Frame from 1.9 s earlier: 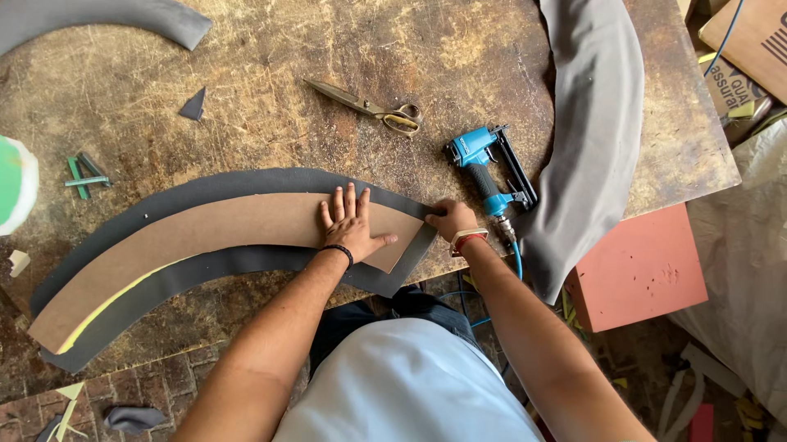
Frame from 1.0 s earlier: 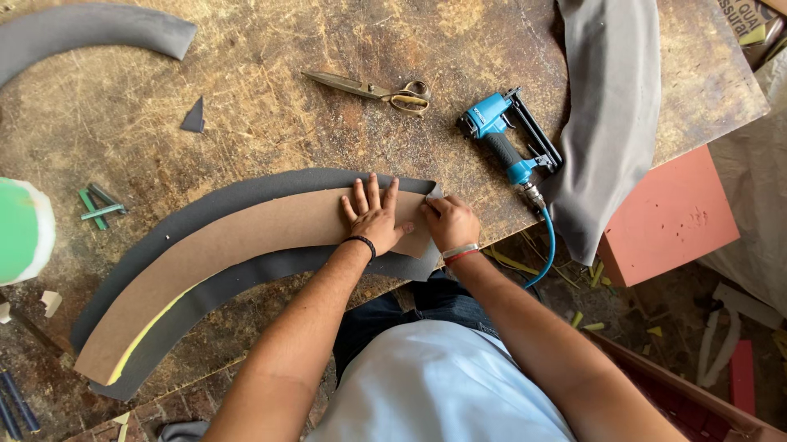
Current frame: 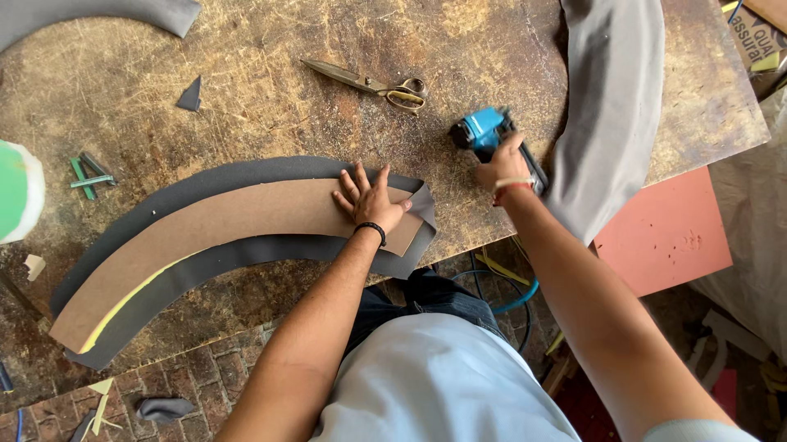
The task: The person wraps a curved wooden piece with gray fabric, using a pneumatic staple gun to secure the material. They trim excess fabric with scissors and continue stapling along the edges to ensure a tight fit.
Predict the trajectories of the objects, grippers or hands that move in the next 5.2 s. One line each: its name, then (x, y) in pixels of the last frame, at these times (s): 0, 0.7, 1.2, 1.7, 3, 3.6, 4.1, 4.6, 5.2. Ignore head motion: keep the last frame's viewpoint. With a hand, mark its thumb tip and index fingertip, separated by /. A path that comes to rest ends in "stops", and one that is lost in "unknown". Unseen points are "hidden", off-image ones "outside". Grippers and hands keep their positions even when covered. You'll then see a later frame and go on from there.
blue pneumatic staple gun: (496, 145) (449, 221) (489, 168) (488, 173) (488, 173) (484, 203) (406, 306) (411, 292) (454, 265)
left hand: (408, 206)/(386, 166) (403, 206)/(386, 165) (395, 197)/(377, 181) (376, 171)/(361, 158) (393, 240)/(365, 164) (380, 285)/(367, 208) (372, 284)/(369, 207) (369, 282)/(369, 205) (286, 249)/(279, 180)
right hand: (487, 174)/(506, 138) (450, 243)/(465, 239) (467, 193)/(478, 157) (404, 230)/(420, 247) (386, 217)/(381, 227) (476, 232)/(500, 210) (408, 330)/(415, 313) (415, 317)/(424, 305) (442, 288)/(447, 292)

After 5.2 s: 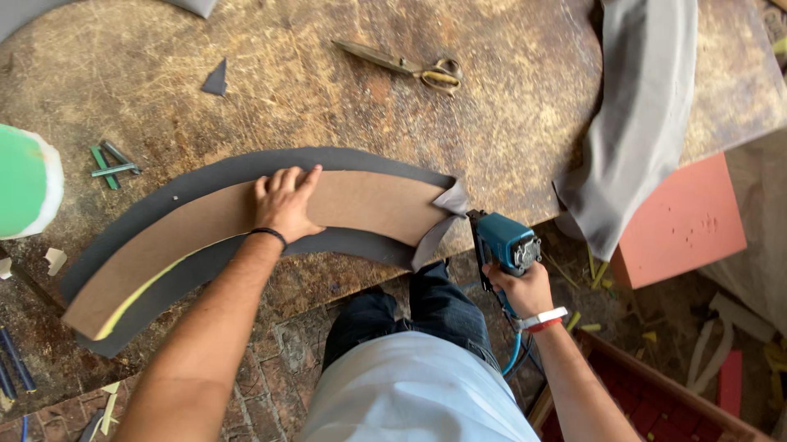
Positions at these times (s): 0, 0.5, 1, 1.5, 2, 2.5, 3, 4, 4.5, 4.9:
curved wooden panel with gray fabric: (252, 211) (291, 154) (286, 130) (281, 137) (259, 143) (252, 135) (253, 127) (282, 121) (272, 123) (281, 121)
blue pneumatic staple gun: (502, 246) (428, 164) (238, 162) (228, 168) (228, 168) (228, 168) (228, 168) (176, 211) (118, 263) (139, 264)
left hand: (324, 234)/(317, 165) (344, 184)/(320, 150) (157, 282)/(136, 290) (178, 272)/(178, 273) (179, 283)/(190, 291) (135, 287)/(154, 266) (154, 272)/(166, 249) (198, 242)/(164, 255) (205, 238)/(164, 252) (221, 241)/(167, 250)
right hand: (488, 269)/(492, 274) (437, 204)/(437, 154) (270, 192)/(237, 167) (203, 262)/(193, 251) (158, 322)/(172, 277) (155, 276)/(171, 267) (161, 255)/(168, 258) (203, 226)/(209, 205) (149, 263)/(157, 240) (171, 258)/(179, 244)

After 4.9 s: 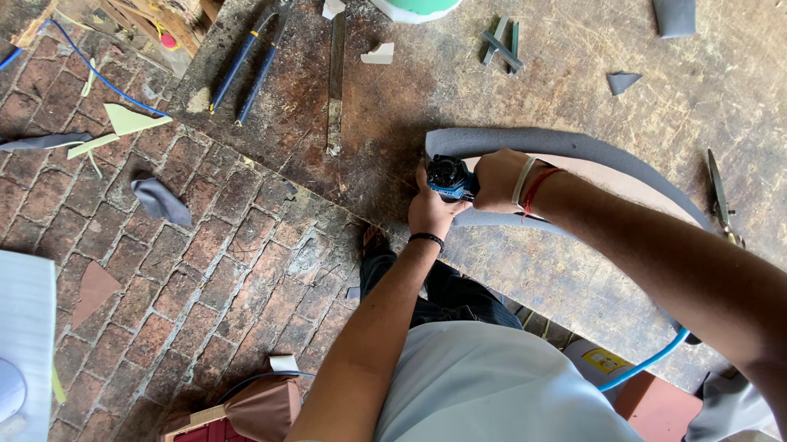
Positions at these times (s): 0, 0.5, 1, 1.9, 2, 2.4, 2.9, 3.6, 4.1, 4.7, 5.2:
curved wooden panel with gray fabric: (615, 187) (639, 207) (679, 221) (620, 175) stops
blue pneumatic staple gun: (453, 178) (533, 171) (661, 242) (650, 212) stops
large brass-handled scissors: (721, 203) (721, 203) (721, 203) (692, 167) (650, 155) (467, 223) (453, 148) (502, 150) (494, 159) (492, 163) (454, 241)
left hand: (469, 202)/(419, 161) (472, 203)/(416, 165) (478, 182)/(473, 156) (485, 223)/(477, 217) (521, 205)/(504, 191) (404, 176)/(413, 190) (387, 163)/(390, 157) (429, 183)/(427, 187) (427, 183)/(427, 186) (427, 188)/(426, 191) (407, 182)/(403, 198)
right hand: (484, 203)/(497, 199) (529, 202)/(531, 189) (624, 264)/(645, 228) (684, 211)/(701, 193) (650, 202)/(661, 182) (516, 205)/(490, 219) (488, 164)/(492, 154) (538, 153)/(548, 152) (527, 172)/(539, 168) (524, 179)/(538, 173) (485, 270)/(482, 284)

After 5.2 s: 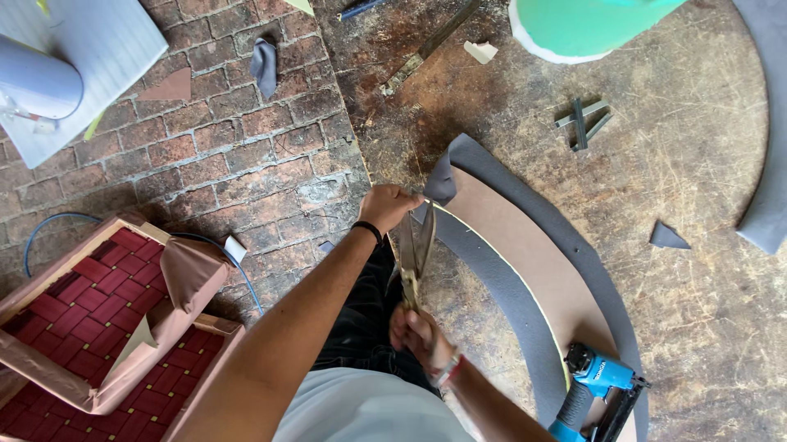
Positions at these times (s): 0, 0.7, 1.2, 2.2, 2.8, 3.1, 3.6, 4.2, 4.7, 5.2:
curved wooden panel with gray fabric: (578, 325) (578, 325) (578, 325) (578, 325) (578, 325) (578, 325) (578, 325) (578, 325) (544, 368) (503, 286)
large brass-handled scissors: (412, 270) (415, 243) (427, 232) (504, 246) (495, 242) (457, 270) (426, 223) (429, 227) (436, 366) outside
left hand: (423, 199)/(410, 208) (420, 195)/(413, 203) (363, 193)/(358, 189) (450, 174)/(448, 178) (450, 173)/(448, 179) (444, 179)/(443, 178) (432, 177)/(429, 157) (416, 168)/(419, 150) (434, 206)/(427, 206) (402, 137)/(408, 125)
right hand: (417, 317)/(406, 328) (419, 261)/(413, 280) (421, 262)/(431, 278) (517, 283)/(534, 277) (502, 276)/(520, 276) (454, 315)/(448, 321) (412, 252)/(413, 276) (403, 244)/(402, 270) (405, 369)/(381, 383) outside

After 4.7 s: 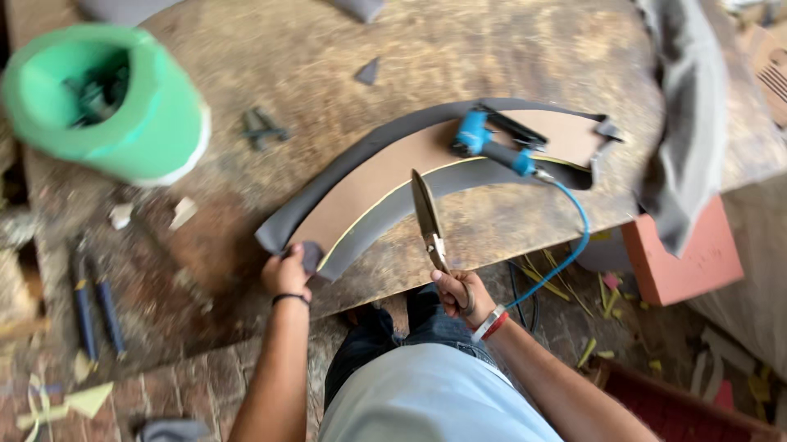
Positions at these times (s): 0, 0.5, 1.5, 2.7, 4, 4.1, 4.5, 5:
curved wooden panel with gray fabric: (418, 153) (372, 181) (389, 160) stops
large brass-handled scissors: (434, 243) (552, 264) (503, 256) (529, 251) (551, 247) (559, 248) (570, 231) (574, 226)
left hand: (297, 240)/(298, 246) (225, 268)/(213, 262) (513, 213)/(504, 218) (504, 232)/(499, 235) (547, 193)/(548, 192) (549, 190)/(550, 189) (545, 177)/(545, 174) (534, 179)/(535, 176)
right hand: (436, 271)/(451, 293) (548, 286)/(538, 312) (490, 276)/(487, 295) (544, 277)/(548, 296) (542, 273)/(554, 294) (553, 273)/(565, 292) (581, 255)/(597, 271) (585, 250)/(602, 265)

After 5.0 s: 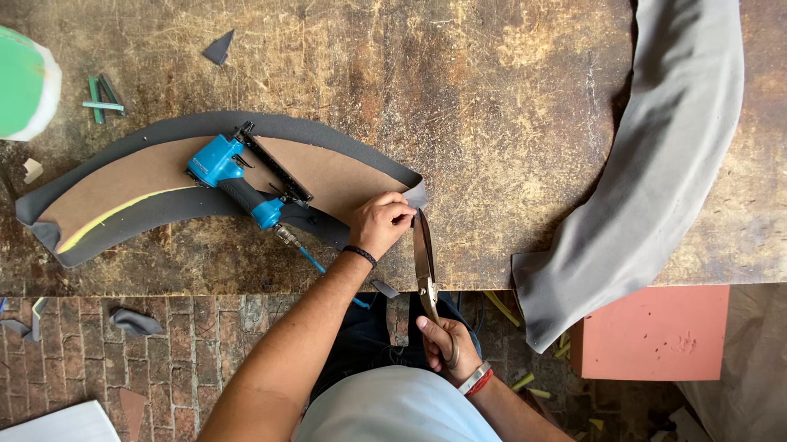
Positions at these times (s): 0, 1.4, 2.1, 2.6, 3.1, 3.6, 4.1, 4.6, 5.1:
large brass-handled scissors: (427, 285) (434, 259) (411, 252) (355, 175) (332, 172) (371, 142) (405, 126) (408, 138) (433, 154)
left hand: (410, 213)/(410, 211) (388, 240)/(389, 235) (356, 273)/(352, 270) (307, 285)/(297, 274) (327, 293)/(318, 284) (348, 235)/(339, 220) (372, 220)/(367, 209) (370, 211)/(369, 213) (368, 201)/(372, 203)
right hand: (422, 318)/(436, 341) (472, 275)/(483, 291) (431, 271)/(451, 287) (382, 196)/(394, 194) (359, 197)/(369, 181) (384, 165)/(387, 146) (437, 106)/(431, 80) (435, 126)/(425, 100) (460, 144)/(463, 122)

